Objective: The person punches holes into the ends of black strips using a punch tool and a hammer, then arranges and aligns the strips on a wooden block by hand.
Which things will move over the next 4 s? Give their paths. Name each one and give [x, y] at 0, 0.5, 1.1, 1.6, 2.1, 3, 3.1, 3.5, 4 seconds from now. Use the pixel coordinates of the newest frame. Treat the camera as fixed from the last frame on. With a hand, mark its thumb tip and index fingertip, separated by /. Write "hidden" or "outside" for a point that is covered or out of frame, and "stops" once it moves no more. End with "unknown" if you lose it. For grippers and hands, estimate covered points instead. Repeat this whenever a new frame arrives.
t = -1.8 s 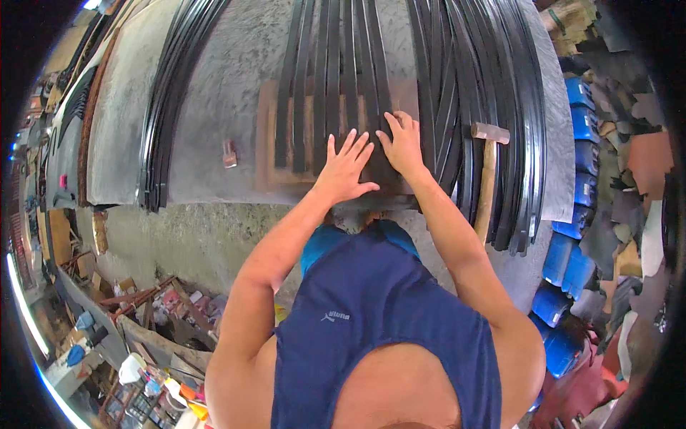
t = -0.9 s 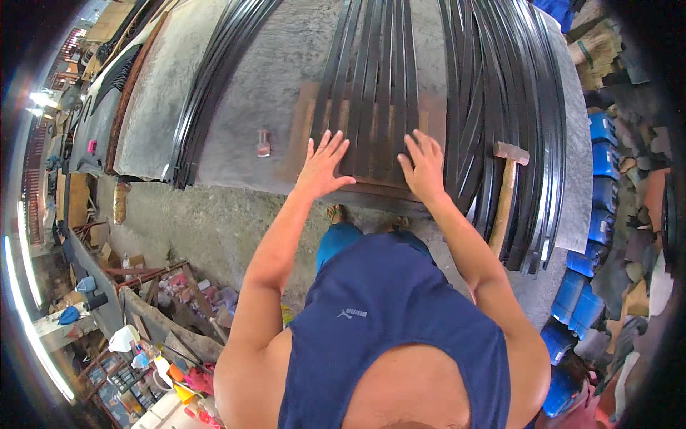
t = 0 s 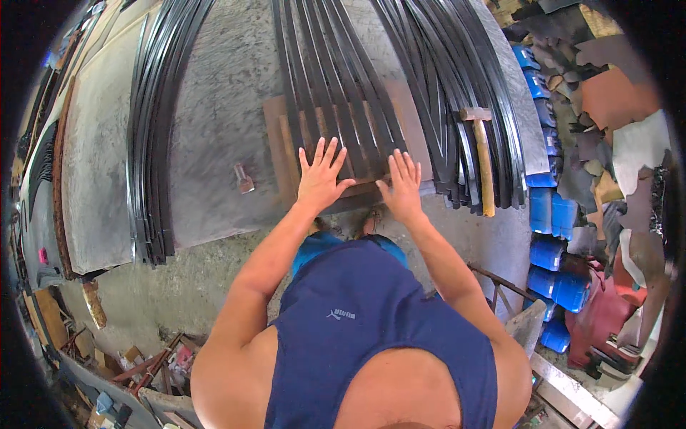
small metal punch tool: [243, 178] [229, 183] [215, 188] [237, 198] [308, 155] [309, 154] [310, 155] [311, 169] [331, 158]
wooden-handled hammer: [483, 156] [483, 156] [483, 156] [479, 149] [512, 205] [420, 223] [464, 206] [380, 188] [401, 264]
left hand: [353, 182]/[343, 149] [281, 165]/[255, 156] [224, 183]/[216, 179] [248, 194]/[238, 185] [311, 160]/[315, 150] [316, 160]/[320, 150] [316, 162]/[319, 151] [320, 177]/[322, 159] [337, 164]/[340, 154]
right hand: [380, 184]/[389, 159] [384, 189]/[390, 166] [397, 185]/[404, 159] [474, 163]/[487, 158] [501, 219]/[499, 205] [406, 258]/[414, 243] [426, 239]/[436, 221] [371, 224]/[379, 214] [401, 289]/[408, 282]

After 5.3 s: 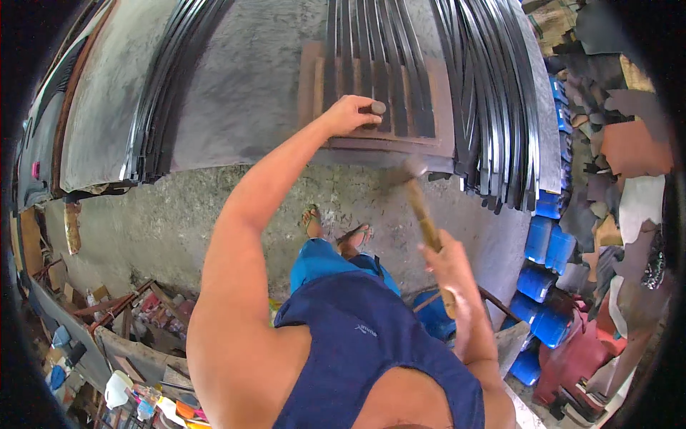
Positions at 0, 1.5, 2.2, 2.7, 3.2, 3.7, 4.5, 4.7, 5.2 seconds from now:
small metal punch tool: [376, 109] [390, 116] [405, 115] [404, 123] [392, 222] [432, 115] [426, 119] stops
wooden-handled hammer: [427, 225] [547, 162] [489, 215] [546, 163] [444, 260] [446, 263] [453, 266] [453, 268] [492, 219]
left hand: [376, 121]/[377, 113] [387, 126]/[390, 115] [400, 123]/[402, 116] [400, 133]/[404, 120] [380, 222]/[391, 212] [421, 120]/[416, 116] [418, 123]/[420, 117] stops
right hand: [423, 247]/[430, 243] [485, 173]/[487, 167] [476, 239]/[479, 238] [494, 181]/[493, 175] [441, 279]/[445, 280] [441, 280]/[443, 279] [448, 281]/[452, 284] [449, 284]/[453, 286] [484, 241]/[485, 240]

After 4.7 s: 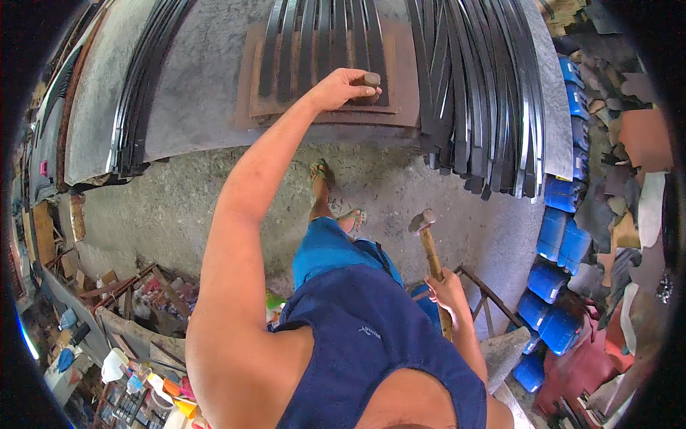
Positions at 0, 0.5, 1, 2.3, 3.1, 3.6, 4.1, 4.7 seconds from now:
small metal punch tool: [371, 83] [369, 83] [372, 93] [387, 94] [204, 85] [211, 89] stops
wooden-handled hammer: [433, 262] [467, 202] [425, 134] [470, 119] [497, 112] stops
bunch of black strips: [324, 38] [324, 38] [324, 38] [324, 38] [324, 38] [324, 38] outside outside
left hand: [374, 91]/[380, 84] [373, 93]/[380, 83] [378, 105]/[382, 91] [393, 104]/[398, 89] [219, 84]/[207, 89] [283, 74]/[265, 71] [290, 75]/[270, 78] [311, 75]/[283, 74]
right hand: [428, 279]/[433, 281] [459, 231]/[462, 229] [424, 163]/[435, 160] [457, 154]/[462, 151] [489, 136]/[505, 134] [465, 93]/[480, 85] [346, 35]/[363, 31] [320, 30]/[327, 29]

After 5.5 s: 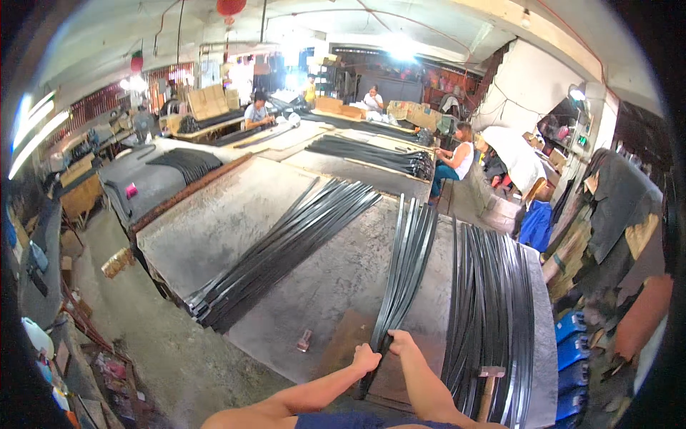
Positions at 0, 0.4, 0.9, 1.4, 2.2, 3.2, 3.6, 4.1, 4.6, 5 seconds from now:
bunch of black strips: [405, 277] [403, 293] [435, 336] [448, 358] [519, 348] [530, 370] [530, 370] hidden hidden hidden
left hand: [378, 353]/[368, 350] [397, 364]/[398, 368] [444, 413]/[444, 418] outside [526, 232]/[521, 235] [261, 401]/[262, 407] [253, 409]/[253, 404] [225, 369]/[219, 367] [214, 295]/[200, 285] [219, 298]/[210, 293]
right hand: [388, 326]/[379, 328] [392, 387]/[400, 376] outside outside unknown

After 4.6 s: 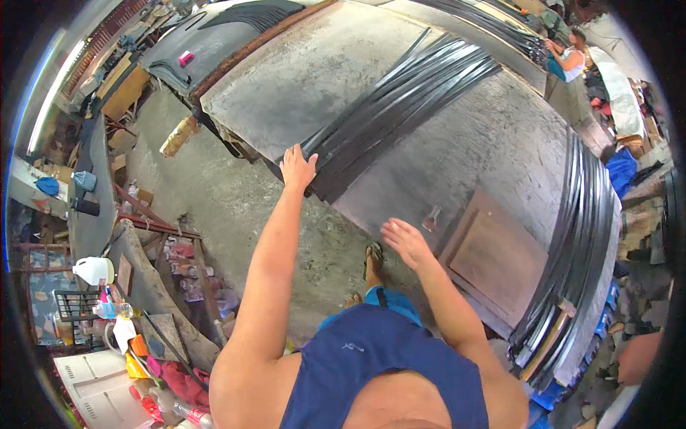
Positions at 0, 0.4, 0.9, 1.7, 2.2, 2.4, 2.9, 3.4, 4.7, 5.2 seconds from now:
bunch of black strips: hidden [406, 132] [418, 135] [419, 148] [431, 149] [421, 146] [415, 163] [428, 175] [420, 187] [414, 186]
single black strip: hidden hidden hidden [433, 171] [413, 218] [403, 240] stops
left hand: [314, 157]/[295, 146] [317, 160]/[303, 153] [329, 173]/[312, 162] [369, 220]/[363, 218] [371, 235]/[360, 230] [358, 211]/[355, 213] [406, 218]/[409, 227] [415, 249]/[418, 257] [409, 270]/[415, 279] [413, 267]/[419, 274]
right hand: [395, 224]/[389, 221] [348, 166]/[350, 172] [372, 187]/[376, 191] [395, 205]/[388, 207] [384, 213]/[383, 219] [386, 228]/[391, 222] [426, 300]/[433, 283] [412, 295]/[423, 288] [408, 300]/[415, 281] [419, 297]/[426, 277]

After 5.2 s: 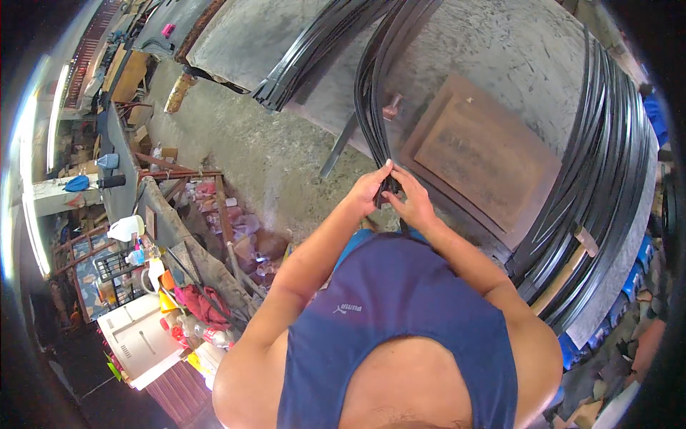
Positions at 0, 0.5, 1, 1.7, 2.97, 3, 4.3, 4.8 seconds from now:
bunch of black strips: [370, 75] [370, 65] [381, 69] [390, 74] [402, 113] [405, 112] [485, 103] [522, 25]
left hand: [385, 163]/[397, 172] [383, 135]/[396, 150] [394, 143]/[408, 155] [410, 164]/[415, 173] [325, 251]/[320, 234] [325, 250]/[321, 232] [354, 249]/[347, 236] [412, 183]/[403, 166]
right hand: [387, 196]/[392, 172] [395, 191]/[400, 170] [402, 200]/[403, 182] [410, 202]/[411, 190] [412, 88]/[418, 88] [417, 85]/[423, 85] [514, 45]/[518, 46] unknown

